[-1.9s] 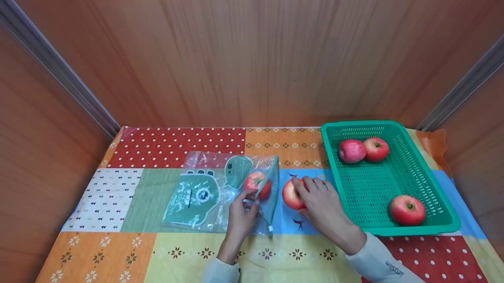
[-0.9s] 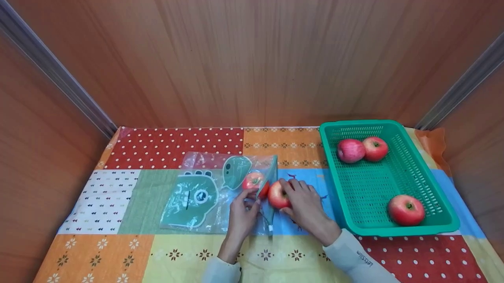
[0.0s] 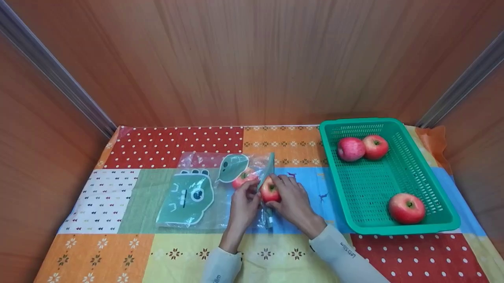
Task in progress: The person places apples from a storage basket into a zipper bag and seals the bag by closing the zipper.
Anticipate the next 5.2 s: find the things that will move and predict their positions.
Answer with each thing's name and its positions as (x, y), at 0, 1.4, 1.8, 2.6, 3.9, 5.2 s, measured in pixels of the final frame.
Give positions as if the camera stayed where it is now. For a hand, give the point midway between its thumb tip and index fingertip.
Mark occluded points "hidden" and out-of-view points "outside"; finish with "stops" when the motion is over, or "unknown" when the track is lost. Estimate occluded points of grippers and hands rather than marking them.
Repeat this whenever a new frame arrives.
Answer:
red-yellow apple: (272, 191) (256, 187) stops
right hand: (264, 189) (255, 188) (268, 191) (300, 191) (375, 188) (400, 209)

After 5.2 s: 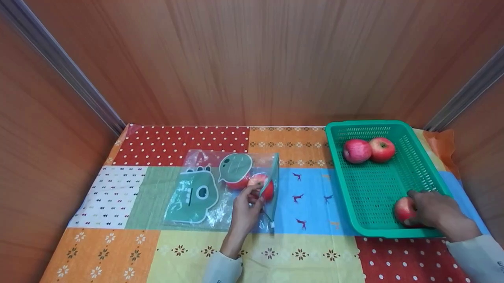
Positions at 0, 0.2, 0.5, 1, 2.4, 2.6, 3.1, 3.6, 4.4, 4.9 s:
red-yellow apple: (409, 211) (409, 211) (408, 211) (404, 210) hidden (378, 210) (376, 210) (375, 210) (372, 209) (375, 203)

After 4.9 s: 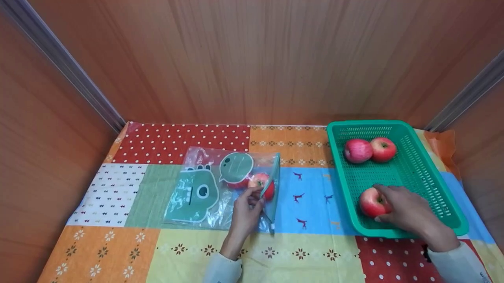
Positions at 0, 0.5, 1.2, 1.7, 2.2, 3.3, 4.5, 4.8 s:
red-yellow apple: (376, 203) (372, 191) (345, 186) (319, 191) (298, 197) (285, 195) (272, 189) (269, 189)
right hand: (370, 205) (367, 192) (342, 188) (316, 193) (294, 198) (281, 195) (267, 186) (265, 188)

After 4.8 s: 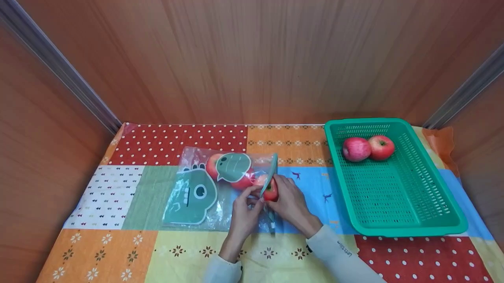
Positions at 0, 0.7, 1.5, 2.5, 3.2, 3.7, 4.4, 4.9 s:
red-yellow apple: (267, 189) (260, 186) stops
right hand: (264, 188) (260, 186) (257, 185) (282, 191) (315, 184) (338, 171) (349, 162) (351, 155)

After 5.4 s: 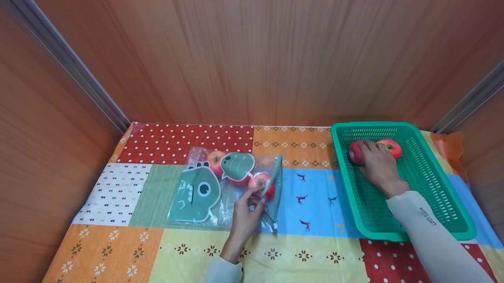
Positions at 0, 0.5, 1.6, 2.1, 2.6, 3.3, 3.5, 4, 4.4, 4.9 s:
pinkish-red apple: (361, 153) (362, 154) (361, 163) (361, 166) (361, 169) (361, 175) (361, 177) (361, 181) (361, 183) (365, 190)
right hand: (356, 156) (356, 155) (357, 162) (356, 167) (356, 170) (355, 176) (356, 178) (355, 181) (355, 184) (358, 192)

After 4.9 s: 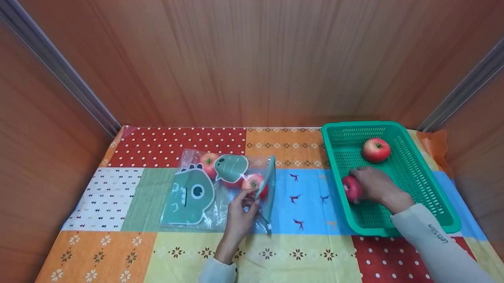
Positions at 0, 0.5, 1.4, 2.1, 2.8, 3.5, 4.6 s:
pinkish-red apple: (355, 188) (358, 184) (319, 187) (283, 199) (277, 198) (270, 196) (261, 195)
right hand: (349, 191) (353, 187) (317, 188) (282, 200) (276, 199) (267, 196) (258, 194)

